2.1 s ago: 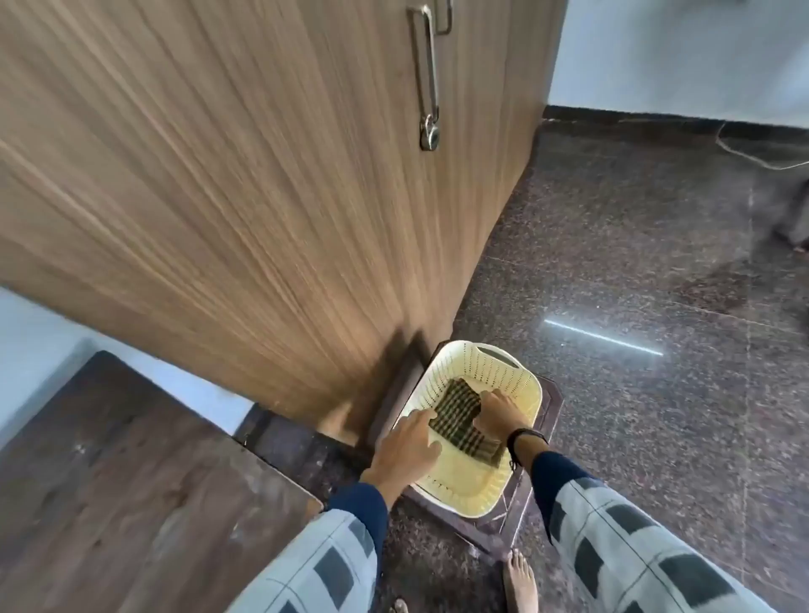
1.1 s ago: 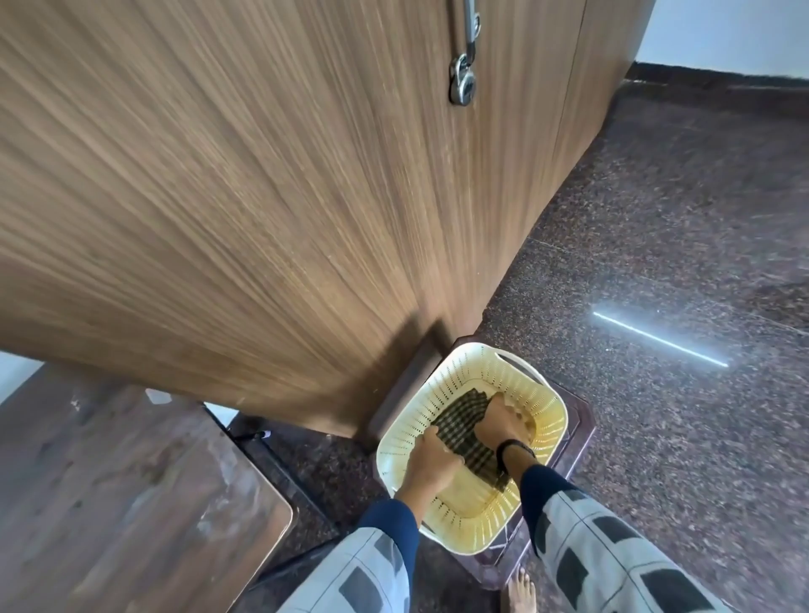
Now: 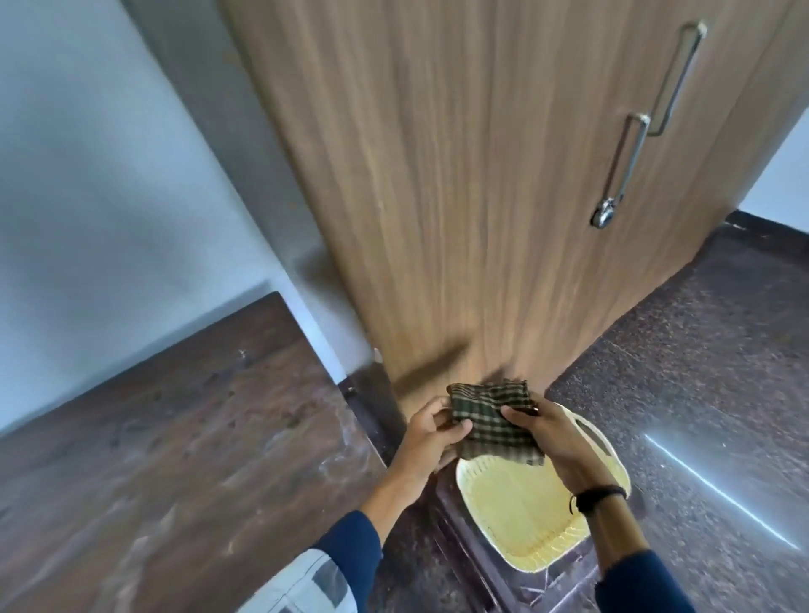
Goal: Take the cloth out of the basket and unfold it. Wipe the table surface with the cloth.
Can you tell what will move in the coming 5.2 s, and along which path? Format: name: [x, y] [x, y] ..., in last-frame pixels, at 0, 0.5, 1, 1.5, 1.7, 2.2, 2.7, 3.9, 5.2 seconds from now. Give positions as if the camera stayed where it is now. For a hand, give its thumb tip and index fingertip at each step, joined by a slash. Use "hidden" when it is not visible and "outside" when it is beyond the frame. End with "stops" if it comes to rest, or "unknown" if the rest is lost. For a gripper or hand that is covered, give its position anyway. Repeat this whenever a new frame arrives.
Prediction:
green checkered cloth: [493, 421] [290, 433] [234, 403] [240, 386] [239, 381] [256, 398] [263, 397] [271, 344] [262, 308]
left hand: [471, 426]/[467, 412] [262, 443]/[260, 413] [206, 419]/[207, 389] [215, 391]/[222, 377] [219, 386]/[219, 382] [204, 412]/[197, 388] [198, 404]/[188, 383] [227, 410]/[205, 370] [221, 416]/[204, 369]
right hand: [504, 410]/[497, 400] [298, 434]/[302, 422] [252, 395]/[245, 372] [264, 383]/[246, 368] [265, 379]/[246, 368] [260, 418]/[263, 406] [253, 413]/[257, 387] [256, 358]/[266, 341] [248, 318]/[258, 300]

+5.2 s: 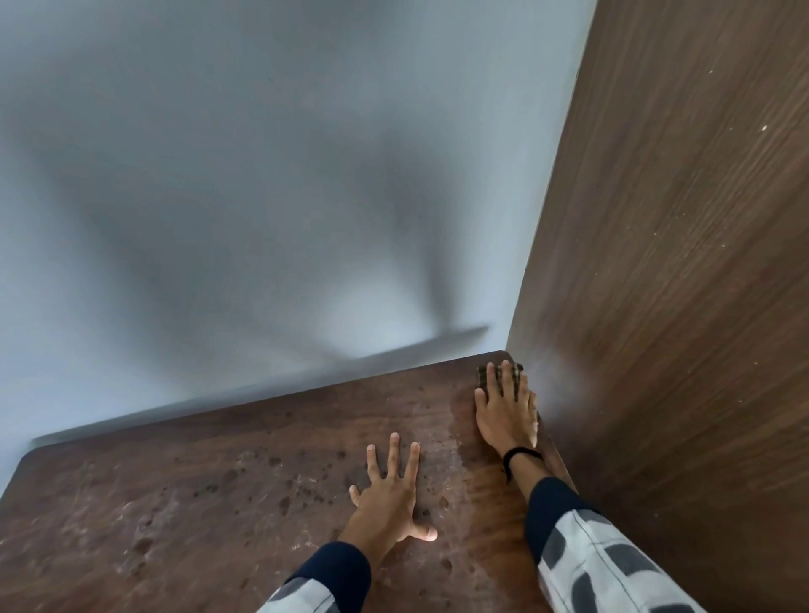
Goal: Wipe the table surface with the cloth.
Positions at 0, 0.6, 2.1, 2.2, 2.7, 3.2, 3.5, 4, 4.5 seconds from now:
green checkered cloth: [501, 380] [481, 357] [492, 380] [478, 412] [509, 418] [499, 497] [491, 491] [523, 515] [539, 525]
left hand: [434, 541]/[415, 445] [434, 540]/[416, 446] [432, 543]/[417, 446] [432, 543]/[419, 445] [432, 542]/[418, 445] [432, 544]/[419, 448] [430, 542]/[418, 448] outside/[444, 507] outside/[445, 505]
right hand: [481, 390]/[492, 364] [466, 369]/[471, 345] [485, 397]/[480, 368] [481, 430]/[466, 400] [507, 435]/[498, 402] [506, 521]/[486, 482] [494, 520]/[479, 479] [531, 541]/[507, 498] [535, 566]/[517, 520]

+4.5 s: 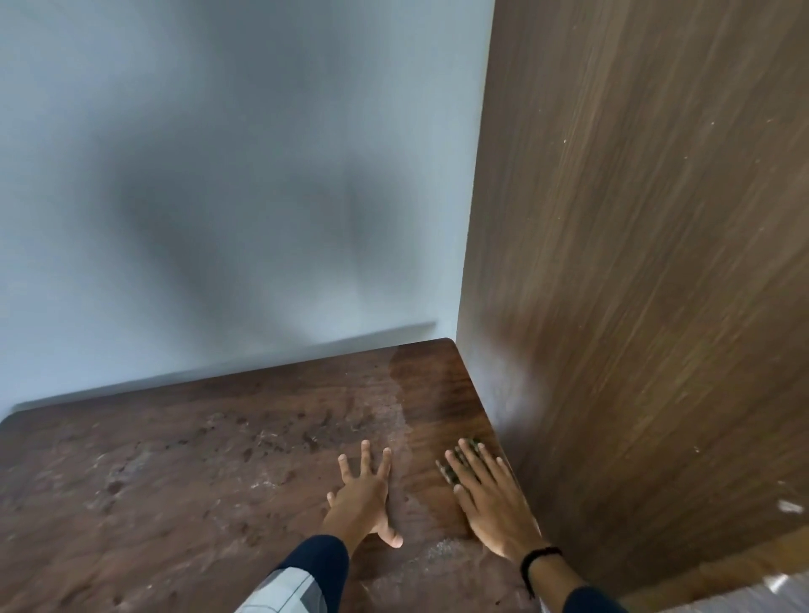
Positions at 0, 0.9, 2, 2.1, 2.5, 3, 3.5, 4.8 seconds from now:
green checkered cloth: [464, 465] [489, 487] [490, 565] [497, 545] [504, 538] [498, 599] outside outside
left hand: [397, 549]/[386, 450] [397, 550]/[387, 454] [411, 583]/[390, 474] [413, 579]/[390, 472] [412, 580]/[391, 473] [411, 583]/[390, 473] [412, 583]/[389, 473] [417, 584]/[385, 479]
right hand: [458, 496]/[447, 464] [492, 510]/[483, 472] [505, 595]/[479, 549] [509, 569]/[486, 525] [512, 569]/[496, 521] outside/[488, 586] outside/[504, 600] outside

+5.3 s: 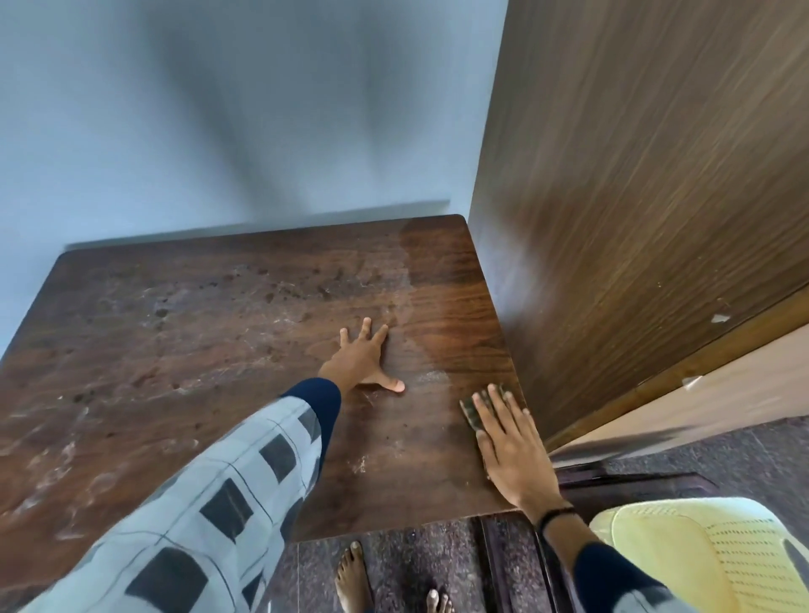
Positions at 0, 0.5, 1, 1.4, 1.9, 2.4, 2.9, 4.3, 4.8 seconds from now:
green checkered cloth: [487, 409] [449, 457] [511, 465] [462, 424] [425, 442] [445, 372] [447, 374] [430, 462] [394, 441]
left hand: [403, 395]/[383, 325] [364, 417]/[360, 335] [365, 417]/[361, 335] [366, 418]/[361, 335] [365, 417]/[362, 335] [367, 416]/[362, 333] [364, 416]/[361, 334] [367, 416]/[362, 334] [349, 410]/[353, 324]
right hand: [483, 434]/[478, 396] [446, 488]/[440, 446] [499, 494]/[505, 458] [451, 452]/[454, 415] [426, 471]/[416, 434] [445, 393]/[439, 361] [437, 395]/[437, 364] [418, 496]/[420, 452] [405, 467]/[385, 435]

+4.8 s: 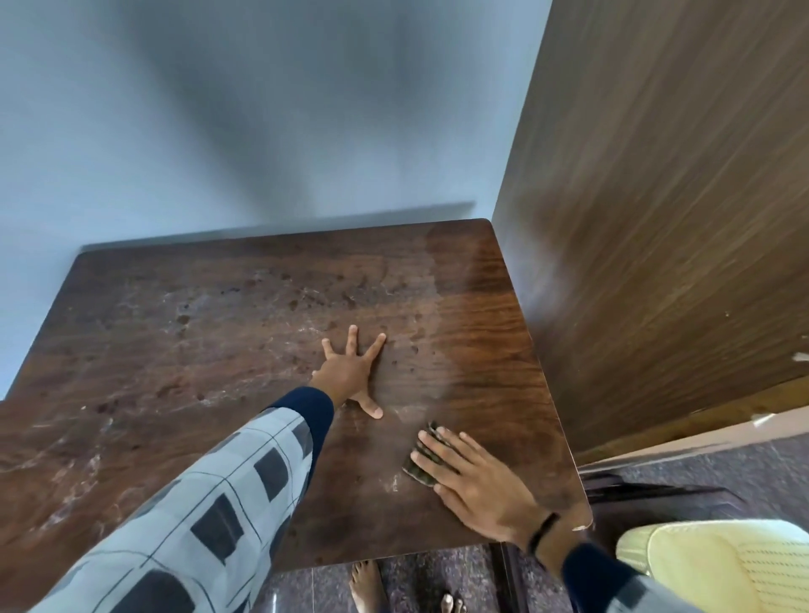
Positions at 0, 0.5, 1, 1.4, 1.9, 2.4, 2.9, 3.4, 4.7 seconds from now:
green checkered cloth: [427, 458] [435, 421] [434, 382] [430, 376] [434, 369] [432, 324] [428, 301] [419, 248] [423, 222]
left hand: [378, 423]/[381, 334] [377, 424]/[381, 335] [378, 420]/[381, 336] [357, 396]/[360, 317] [358, 396]/[362, 317] [358, 395]/[362, 317] [362, 349]/[356, 281] [360, 345]/[353, 278] [359, 342]/[351, 275]
right hand: [439, 485]/[418, 452] [444, 447]/[430, 411] [441, 405]/[426, 374] [429, 403]/[422, 368] [426, 396]/[426, 365] [425, 346]/[425, 320] [423, 317]/[423, 298] [411, 257]/[412, 241] [413, 233]/[416, 213]

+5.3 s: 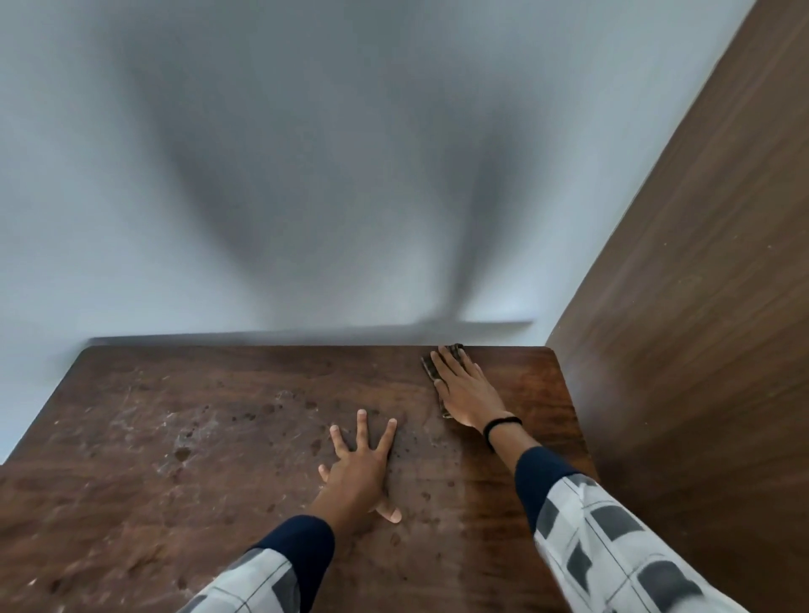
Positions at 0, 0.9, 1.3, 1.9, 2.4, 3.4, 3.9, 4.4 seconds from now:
green checkered cloth: [444, 365] [440, 357] [455, 448] [451, 498] [449, 527] outside outside outside
left hand: [395, 523]/[393, 419] [395, 520]/[391, 418] [395, 521]/[390, 419] [380, 581]/[381, 461] [376, 581]/[381, 459] outside/[369, 531] outside/[369, 536] outside/[338, 580]
right hand: [441, 378]/[439, 350] [431, 367]/[436, 342] [447, 472]/[448, 441] [438, 531]/[442, 488] [439, 560]/[442, 510] outside outside outside

